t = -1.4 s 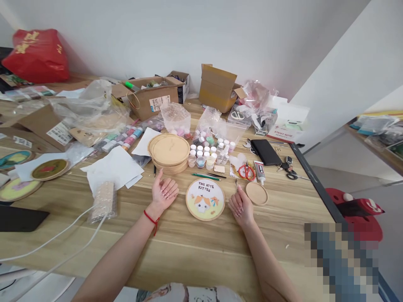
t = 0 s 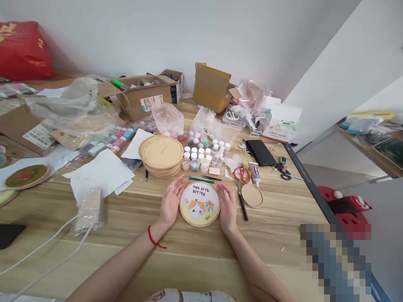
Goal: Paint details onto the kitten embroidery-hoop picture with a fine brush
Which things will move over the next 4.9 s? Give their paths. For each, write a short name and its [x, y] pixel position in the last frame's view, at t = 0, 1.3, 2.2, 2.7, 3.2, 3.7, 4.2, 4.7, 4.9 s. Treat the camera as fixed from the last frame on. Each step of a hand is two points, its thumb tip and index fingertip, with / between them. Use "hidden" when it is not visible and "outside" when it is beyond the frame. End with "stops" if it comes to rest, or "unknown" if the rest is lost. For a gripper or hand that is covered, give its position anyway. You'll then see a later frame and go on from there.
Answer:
left hand: [172, 186]/[181, 178] [179, 190]/[185, 182] [180, 190]/[187, 185] [180, 190]/[189, 186] [178, 190]/[188, 187] [180, 191]/[189, 189] [178, 188]/[187, 187] [154, 177]/[152, 199] [153, 176]/[152, 198]
right hand: [226, 194]/[223, 187] [220, 196]/[218, 190] [220, 196]/[217, 191] [220, 196]/[216, 192] [220, 196]/[215, 192] [218, 196]/[213, 193] [218, 196]/[214, 192] [242, 191]/[240, 212] [238, 191]/[236, 212]

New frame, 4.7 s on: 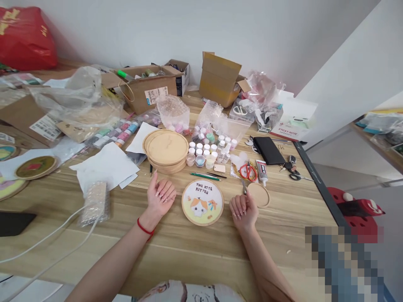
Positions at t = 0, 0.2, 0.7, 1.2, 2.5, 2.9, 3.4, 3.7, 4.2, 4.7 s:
left hand: [158, 172]/[156, 195] [157, 172]/[156, 194] [191, 228]/[190, 179] [194, 231]/[197, 185] [194, 231]/[199, 186] [193, 229]/[199, 186] [199, 231]/[191, 182] [202, 232]/[188, 183] [198, 231]/[187, 182] [195, 228]/[187, 182]
right hand: [249, 191]/[245, 212] [244, 191]/[241, 211] [213, 231]/[225, 185] [210, 230]/[220, 185] [211, 228]/[220, 188] [210, 227]/[218, 188] [209, 224]/[223, 184] [207, 225]/[222, 185] [207, 233]/[222, 187] [207, 228]/[223, 187]

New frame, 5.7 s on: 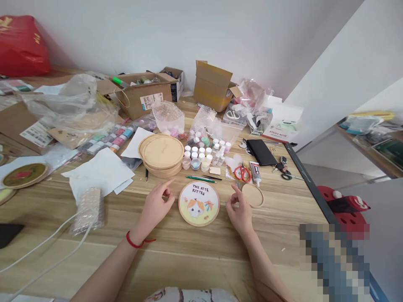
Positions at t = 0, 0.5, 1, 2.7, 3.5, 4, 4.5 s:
left hand: [170, 194]/[174, 180] [172, 192]/[177, 180] [169, 195]/[179, 190] [191, 231]/[189, 179] [190, 228]/[187, 178] [189, 229]/[188, 180] [189, 230]/[190, 181]
right hand: [231, 199]/[232, 185] [228, 199]/[229, 185] [229, 201]/[229, 188] [210, 225]/[225, 183] [209, 224]/[225, 184] [208, 225]/[221, 185] [209, 225]/[220, 186]

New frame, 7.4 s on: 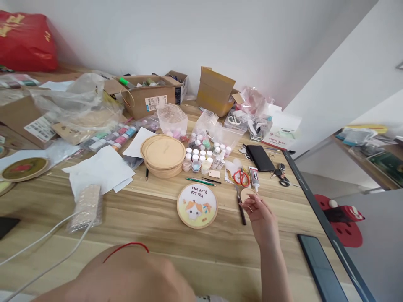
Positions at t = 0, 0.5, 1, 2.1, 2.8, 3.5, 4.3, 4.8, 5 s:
right hand: [256, 198]/[250, 195] [248, 195]/[244, 194] [245, 180]/[242, 178] [230, 172]/[234, 164] [232, 170]/[235, 164] [229, 170]/[231, 163] [231, 168]/[234, 163] stops

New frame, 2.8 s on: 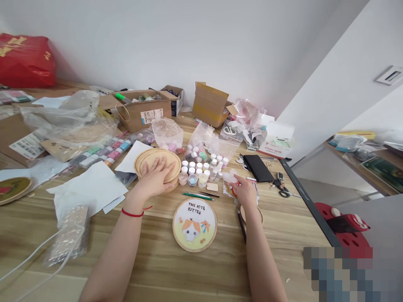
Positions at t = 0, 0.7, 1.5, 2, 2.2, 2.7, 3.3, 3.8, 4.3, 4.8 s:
stack of small translucent plastic cups: [229, 177] [228, 178] [229, 176] [229, 174] [229, 174] [235, 173] [216, 186] [216, 185] [216, 184] [203, 173]
left hand: [173, 183]/[174, 164] [174, 182]/[174, 163] [174, 181]/[174, 164] [174, 181]/[174, 163] [174, 182]/[175, 163] [194, 181]/[195, 158] [221, 197]/[225, 177] [219, 196]/[224, 177] [216, 192]/[221, 176] [203, 180]/[207, 168]
right hand: [231, 182]/[233, 176] [228, 183]/[230, 175] [229, 180]/[232, 175] [231, 179]/[234, 175] [230, 180]/[233, 174] [238, 179]/[239, 170] [221, 192]/[220, 181] [220, 192]/[223, 178] [226, 190]/[228, 171] [230, 189]/[229, 182]

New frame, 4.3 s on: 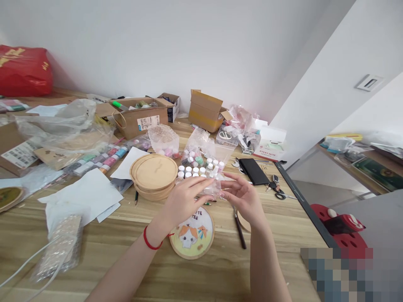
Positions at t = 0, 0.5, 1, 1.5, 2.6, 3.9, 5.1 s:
stack of small translucent plastic cups: [212, 188] [198, 177] [209, 186] [212, 188] [219, 183] [230, 181] [231, 179]
small clear plastic cup: hidden hidden hidden hidden [201, 186] [190, 182] [189, 184]
left hand: [211, 196]/[215, 180] [199, 184]/[202, 172] [206, 194]/[210, 180] [208, 195]/[214, 178] [208, 197]/[210, 173] [196, 186]/[198, 176] [193, 186]/[195, 183]
right hand: [221, 193]/[223, 174] [227, 193]/[225, 186] [220, 190]/[217, 176] [218, 199]/[215, 176] [226, 192]/[222, 184] [233, 185]/[237, 183] [223, 198]/[221, 189]

